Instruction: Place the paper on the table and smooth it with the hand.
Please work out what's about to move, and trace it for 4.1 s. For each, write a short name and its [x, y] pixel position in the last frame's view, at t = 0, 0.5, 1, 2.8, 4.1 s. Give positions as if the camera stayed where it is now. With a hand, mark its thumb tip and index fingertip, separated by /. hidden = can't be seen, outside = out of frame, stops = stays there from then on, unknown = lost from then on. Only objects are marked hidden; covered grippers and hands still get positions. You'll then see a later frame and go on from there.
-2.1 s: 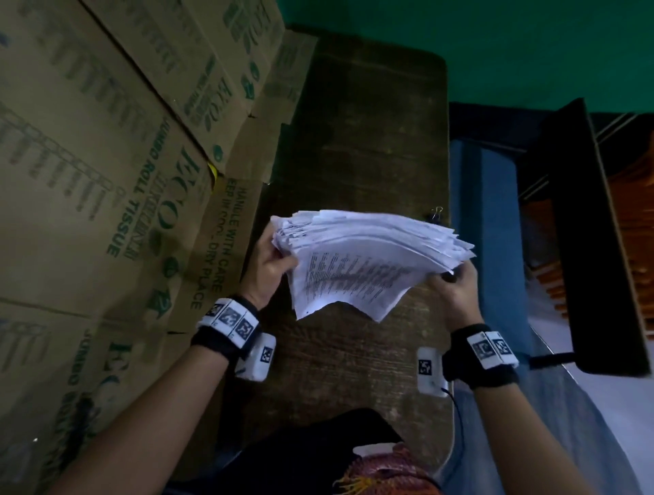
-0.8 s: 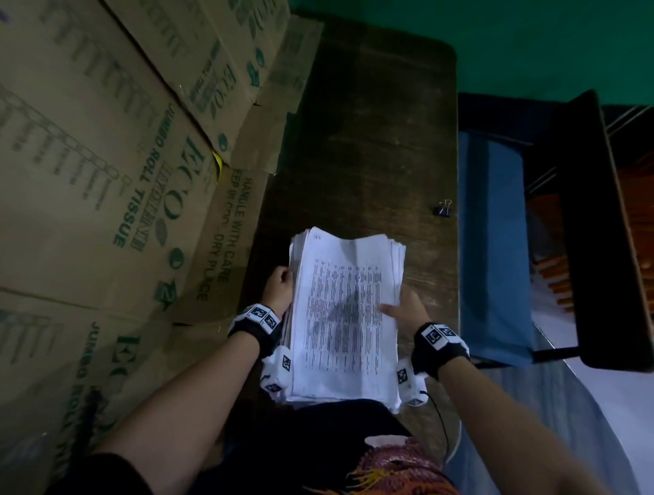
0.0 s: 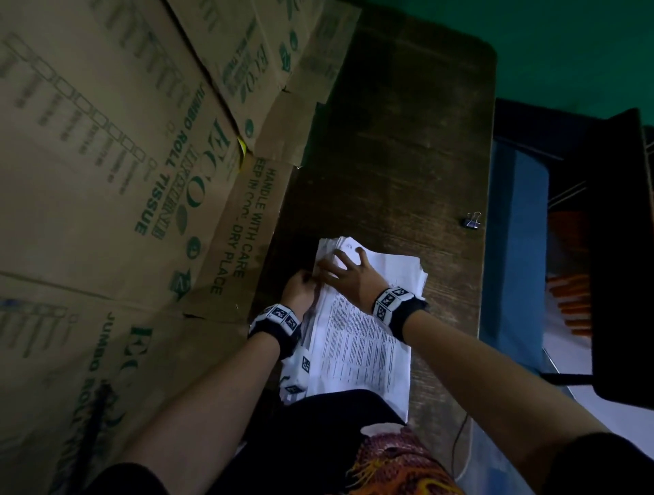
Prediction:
left hand: [315, 279]/[317, 279] [327, 291]/[319, 279] [324, 272]/[319, 276] [320, 291]/[322, 295] [313, 288]/[319, 293]
right hand: [360, 295]/[333, 286] [364, 284]/[357, 289] [375, 290]/[363, 290] [333, 280]/[331, 270] [341, 294]/[318, 276]

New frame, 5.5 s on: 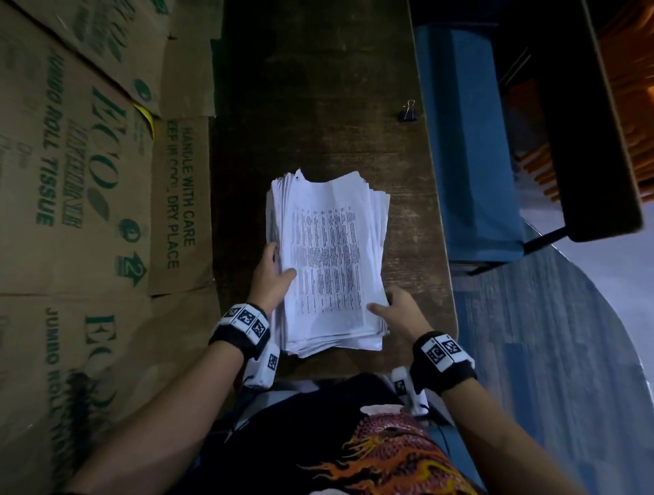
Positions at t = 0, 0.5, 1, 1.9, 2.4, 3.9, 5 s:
stack of printed white paper: [328, 261] [326, 267] [324, 262] [353, 175] [353, 161] [318, 194] [314, 162]
left hand: [298, 271]/[281, 243] [295, 285]/[276, 249] [301, 263]/[278, 242] [296, 194]/[269, 166] [307, 164]/[300, 139] [241, 167]/[238, 155] [238, 176]/[223, 157]
right hand: [368, 304]/[378, 297] [355, 325]/[368, 308] [357, 265]/[379, 261] [392, 187]/[402, 154] [390, 165]/[398, 138] [415, 191]/[416, 179] [398, 164]/[394, 148]

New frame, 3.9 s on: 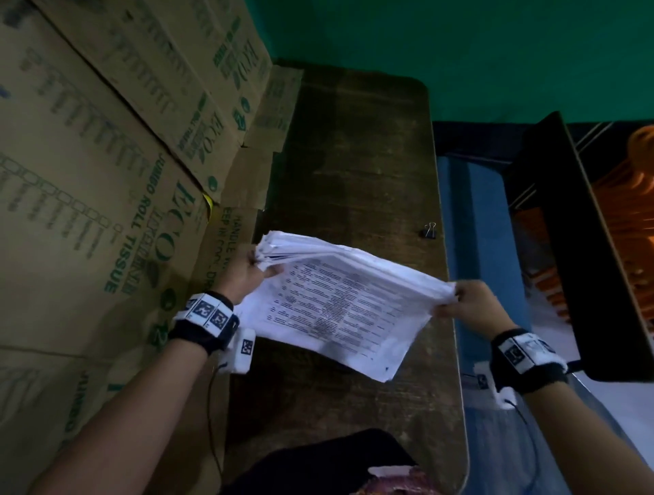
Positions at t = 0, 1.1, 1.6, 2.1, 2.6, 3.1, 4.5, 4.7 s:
stack of printed white paper: [345, 301] [346, 272] [343, 278] [368, 273] [365, 248] [358, 267] [358, 279] [355, 276]
left hand: [283, 268]/[283, 258] [279, 274]/[269, 255] [274, 274]/[265, 254] [357, 243]/[363, 232] [316, 231]/[315, 216] [308, 263]/[304, 245] [306, 276]/[313, 263] [309, 289]/[307, 270]
right hand: [432, 313]/[434, 302] [419, 286]/[416, 272] [405, 271]/[409, 263] [392, 242]/[385, 228] [417, 242]/[423, 228] [406, 282]/[409, 250] unknown

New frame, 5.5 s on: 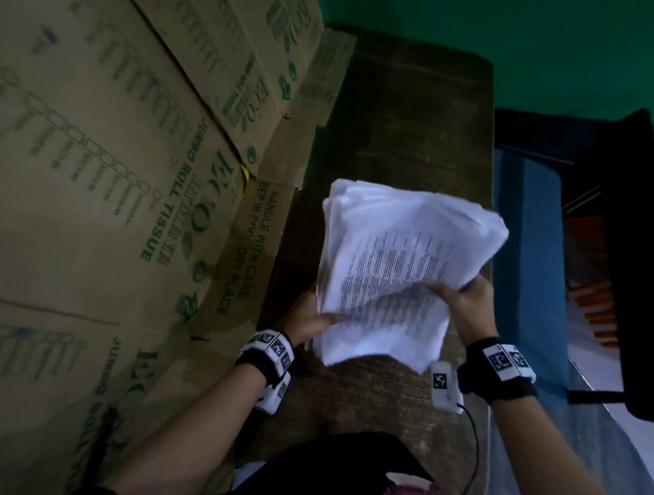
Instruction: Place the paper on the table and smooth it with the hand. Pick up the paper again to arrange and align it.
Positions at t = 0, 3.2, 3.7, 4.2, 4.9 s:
stack of printed white paper: [396, 269] [394, 329] [383, 328] [378, 332] [379, 336]
left hand: [348, 316]/[338, 289] [330, 355]/[320, 340] [324, 355]/[330, 352] [331, 345]/[321, 349] [334, 370]/[324, 363]

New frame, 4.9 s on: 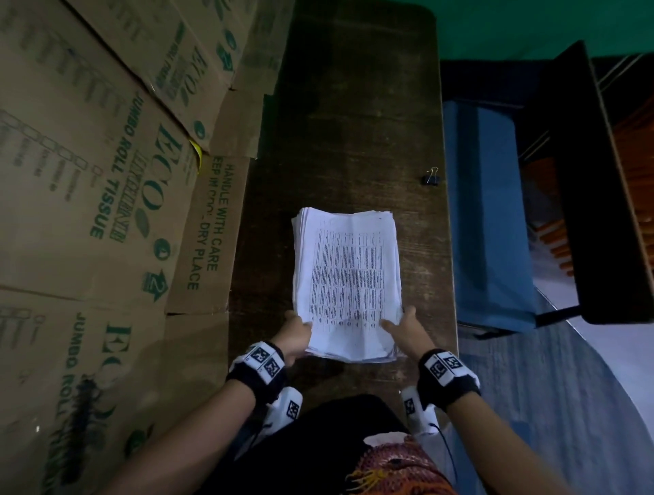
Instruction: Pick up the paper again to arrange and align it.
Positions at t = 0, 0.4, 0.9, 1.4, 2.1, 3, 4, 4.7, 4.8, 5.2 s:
stack of printed white paper: [347, 285] [352, 286] [350, 298] [354, 270] [353, 229] [352, 235] [341, 223] [348, 218] [351, 210] [340, 201]
left hand: [308, 322]/[299, 318] [323, 322]/[304, 319] [314, 336]/[317, 319] [313, 291]/[303, 260] [316, 235]/[311, 217] [294, 219]/[270, 163] [242, 224]/[250, 221] [274, 221]/[260, 173] [313, 211]/[299, 146] [312, 160]/[315, 146]
right hand: [381, 321]/[399, 316] [382, 331]/[402, 320] [369, 313]/[387, 311] [381, 285]/[384, 268] [407, 229]/[403, 206] [383, 222]/[376, 212] [419, 257]/[412, 246] [399, 191]/[401, 177] [392, 178]/[383, 163] [402, 194]/[407, 181]

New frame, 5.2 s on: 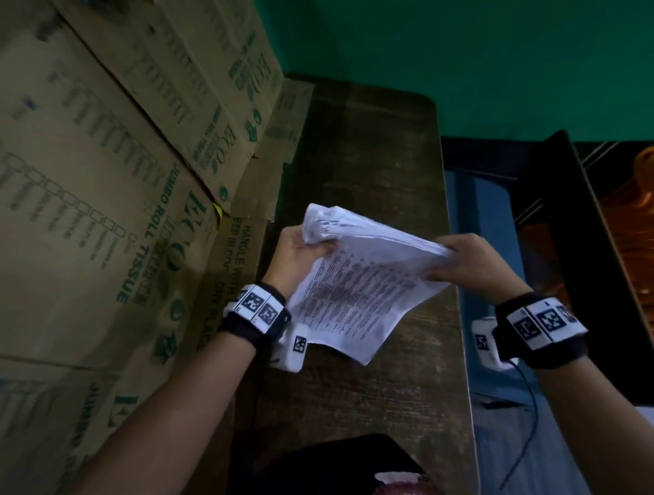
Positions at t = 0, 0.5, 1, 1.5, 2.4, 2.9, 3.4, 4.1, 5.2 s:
stack of printed white paper: [363, 281] [374, 273] [371, 270] [364, 335] [352, 368] stops
left hand: [339, 243]/[344, 232] [319, 262]/[318, 240] [321, 271]/[315, 240] [324, 289]/[301, 271] [303, 323]/[304, 323] [306, 324]/[305, 324] [316, 332]/[311, 331] [319, 336]/[321, 333] [324, 294]/[324, 286]
right hand: [421, 276]/[426, 265] [430, 271]/[441, 252] [421, 288]/[423, 260] [398, 302]/[409, 285] [339, 325]/[310, 318] [339, 317]/[322, 315] [356, 330]/[340, 331] [352, 319]/[352, 331] [350, 325]/[350, 334]

